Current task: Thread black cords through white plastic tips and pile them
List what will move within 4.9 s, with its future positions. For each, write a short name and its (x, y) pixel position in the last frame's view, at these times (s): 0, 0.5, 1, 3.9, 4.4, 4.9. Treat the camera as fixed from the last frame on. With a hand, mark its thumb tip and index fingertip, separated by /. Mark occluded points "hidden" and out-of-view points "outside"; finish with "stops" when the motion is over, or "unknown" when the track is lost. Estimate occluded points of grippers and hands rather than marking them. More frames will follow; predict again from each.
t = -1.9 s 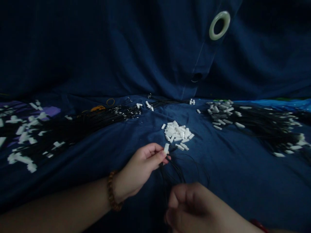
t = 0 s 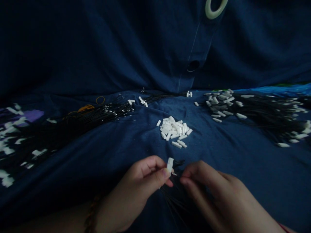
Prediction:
white plastic tip: (170, 164) (170, 165) (172, 169) (166, 158) (167, 159) (170, 164)
left hand: (171, 168)/(173, 176) (171, 168)/(175, 176) (172, 171)/(174, 180) (167, 162)/(174, 163) (168, 162)/(174, 163) (170, 168)/(174, 171)

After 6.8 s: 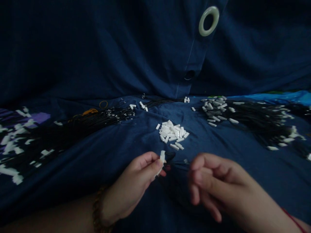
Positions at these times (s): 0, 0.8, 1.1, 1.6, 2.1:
white plastic tip: (162, 156) (169, 165) (168, 165) (171, 168) (171, 168)
bunch of black cords: (175, 180) (175, 185) stops
left hand: (164, 160)/(168, 165) (169, 169)/(171, 177) (169, 168)/(171, 176) (171, 172)/(172, 180) (172, 171)/(173, 180)
right hand: (196, 167)/(190, 182) (182, 181)/(186, 194) (182, 179)/(187, 194) (182, 180)/(184, 195) (180, 183)/(181, 196)

